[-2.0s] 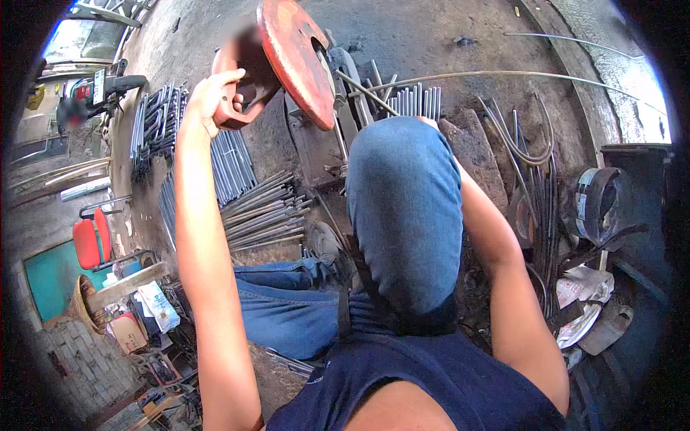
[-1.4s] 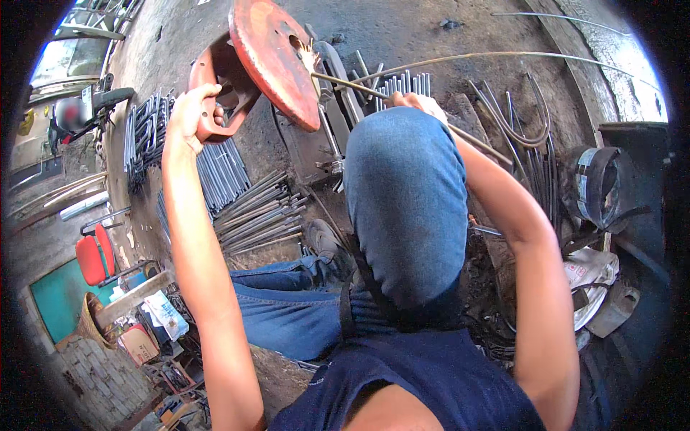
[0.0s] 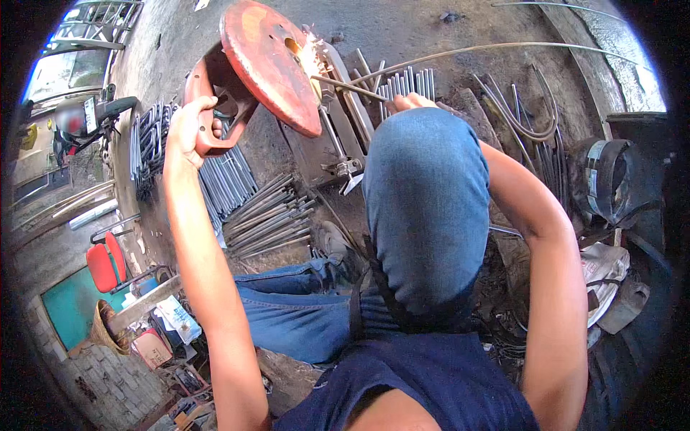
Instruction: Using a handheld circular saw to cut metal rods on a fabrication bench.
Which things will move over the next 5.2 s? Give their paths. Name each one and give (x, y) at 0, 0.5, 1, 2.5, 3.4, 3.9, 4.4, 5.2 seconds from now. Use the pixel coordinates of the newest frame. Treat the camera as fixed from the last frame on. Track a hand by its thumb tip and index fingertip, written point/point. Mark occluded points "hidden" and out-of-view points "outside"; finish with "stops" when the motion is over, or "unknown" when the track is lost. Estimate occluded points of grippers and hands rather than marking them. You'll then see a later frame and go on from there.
short steel rod: (405, 107) (383, 111) (391, 108) (395, 114) (381, 121) (388, 118) (407, 114) (388, 119)
right hand: (394, 121)/(395, 114) (390, 126)/(394, 116) (391, 122)/(396, 115) (389, 126)/(391, 126) (388, 123)/(391, 121) (387, 124)/(389, 123) (391, 123)/(397, 118) (380, 124)/(390, 130)

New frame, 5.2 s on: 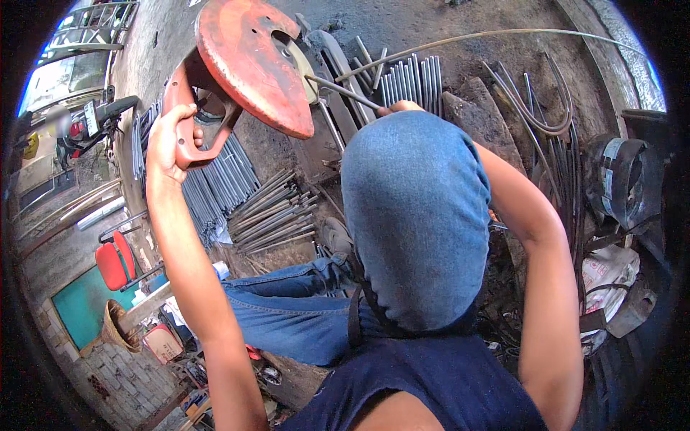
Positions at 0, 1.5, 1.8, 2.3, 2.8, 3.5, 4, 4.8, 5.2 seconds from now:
short steel rod: (390, 113) (471, 68) (500, 97) (488, 126) (485, 139) (414, 97) (382, 114) (426, 95) (416, 105)
right hand: (381, 119)/(393, 124) (473, 36)/(468, 39) (507, 93)/(500, 90) (484, 134)/(495, 125) (487, 150)/(493, 149) (431, 122)/(430, 130) (405, 136)/(414, 131) (409, 98)/(419, 96) (402, 120)/(401, 108)

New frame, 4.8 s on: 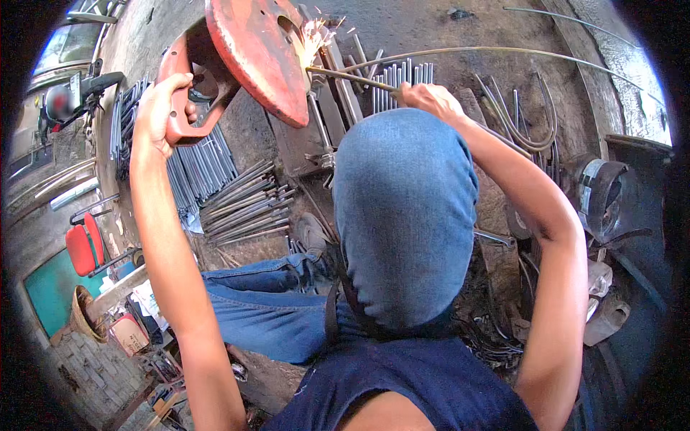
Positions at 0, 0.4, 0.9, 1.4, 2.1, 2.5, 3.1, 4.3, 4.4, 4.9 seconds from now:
red chop saw: (248, 62) (247, 57) (246, 59) (246, 60) (246, 56) (244, 58) (246, 57) (246, 55) (246, 51) (244, 42)
short steel rod: (420, 99) (409, 107) (388, 112) (387, 112) (409, 104) (415, 99) (418, 94) (406, 101) (413, 102) (490, 144)
right hand: (404, 100)/(413, 99) (394, 121)/(394, 109) (381, 128)/(391, 132) (380, 125)/(387, 128) (399, 114)/(404, 106) (402, 106)/(402, 100) (406, 100)/(403, 92) (401, 106)/(404, 102) (409, 107)/(412, 101) (486, 147)/(491, 140)

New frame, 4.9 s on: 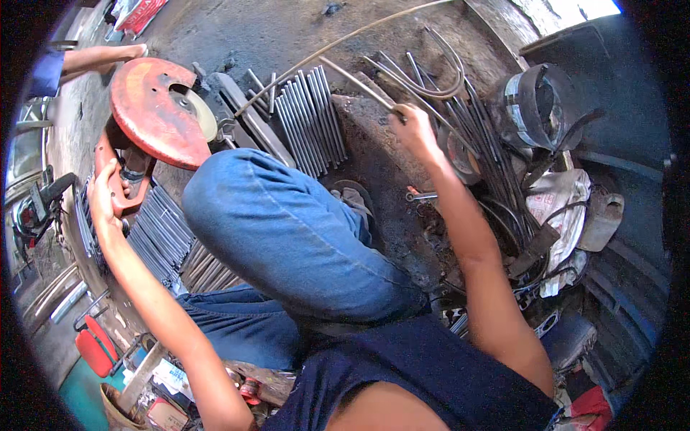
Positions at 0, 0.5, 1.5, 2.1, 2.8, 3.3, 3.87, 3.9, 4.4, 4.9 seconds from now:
red chop saw: (151, 119) (153, 118) (156, 115) (154, 114) (153, 116) (153, 114) (152, 113) (152, 113) (153, 116) (135, 146)
short steel rod: (395, 111) (425, 97) (422, 102) (423, 103) (423, 102) (422, 102) (421, 101) (421, 101) (421, 94) hidden
left hand: (111, 158)/(116, 164) (109, 161)/(114, 167) (101, 163)/(104, 171) (99, 166)/(102, 172) (102, 166)/(105, 166) (100, 167)/(102, 171) (101, 165)/(104, 171) (101, 165)/(104, 171) (109, 162)/(115, 167) (94, 162)/(82, 177)
right hand: (391, 116)/(395, 107) (422, 101)/(422, 102) (416, 103)/(415, 99) (414, 104)/(414, 101) (417, 104)/(416, 103) (410, 102)/(411, 100) (412, 102)/(412, 100) (413, 103)/(413, 101) (417, 97)/(417, 90) unknown

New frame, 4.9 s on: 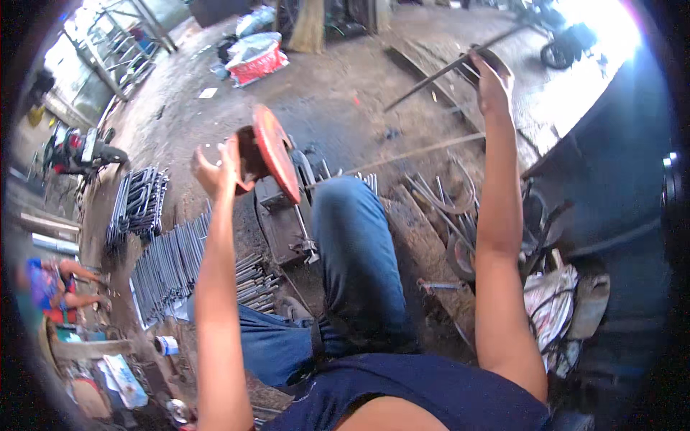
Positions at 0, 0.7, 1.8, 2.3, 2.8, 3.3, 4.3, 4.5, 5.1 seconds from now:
short steel rod: (466, 59) (237, 151) (224, 194) (251, 178) (256, 178) (226, 196) (203, 267) (215, 279) (225, 285)
left hand: (222, 146)/(199, 149) (191, 216)/(196, 188) (177, 227)/(180, 213) (186, 226)/(191, 223) (181, 228)/(188, 225) (175, 222)/(180, 211) (164, 281)/(170, 285) (152, 283)/(149, 288) (204, 235)/(203, 236)
right hand: (467, 59)/(467, 54) (295, 116)/(287, 114) (276, 160)/(262, 160) (226, 196)/(224, 197) (231, 191)/(237, 199) (292, 164)/(275, 159) (226, 267)/(229, 262) (236, 274)/(242, 271) (227, 284)/(231, 282)

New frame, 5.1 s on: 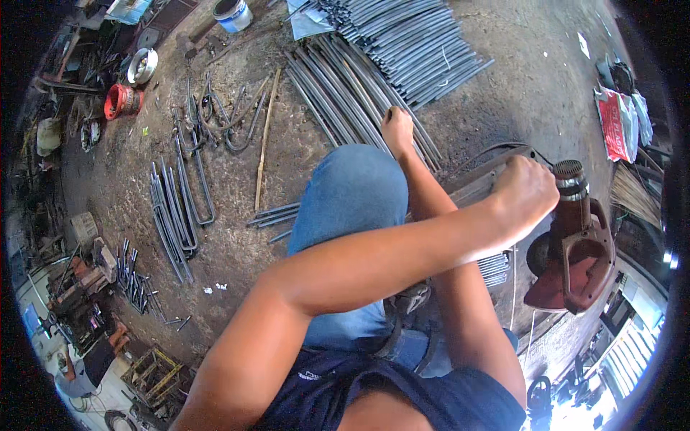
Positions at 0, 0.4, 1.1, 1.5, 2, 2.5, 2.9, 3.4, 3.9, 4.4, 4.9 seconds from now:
red chop saw: (571, 261) (571, 261) (571, 261) (571, 261) (571, 261) (561, 262) (565, 259) (566, 254) (579, 225) (576, 225) (568, 233)
long thin steel rod: (514, 293) (514, 293) (514, 293) (514, 293) (514, 293) (499, 292) (492, 287) (490, 283) (488, 279) (490, 275) (488, 252)
left hand: (528, 198)/(526, 191) (526, 195)/(526, 184) (526, 188)/(524, 179) (563, 188)/(563, 158) (591, 275)/(590, 245) (594, 285)/(604, 260) (596, 282)/(609, 255) (600, 277)/(611, 249) (638, 245)/(642, 216) (642, 244)/(645, 214) (636, 250)/(640, 220)
right hand: (388, 110)/(390, 113) (382, 114)/(384, 111) (378, 124)/(387, 116) (424, 261)/(431, 251) (508, 379)/(508, 373) (507, 287)/(514, 282) (506, 288)/(507, 285) (507, 286)/(509, 282) (507, 286)/(508, 284) (512, 284)/(511, 283) (507, 244)/(507, 246)

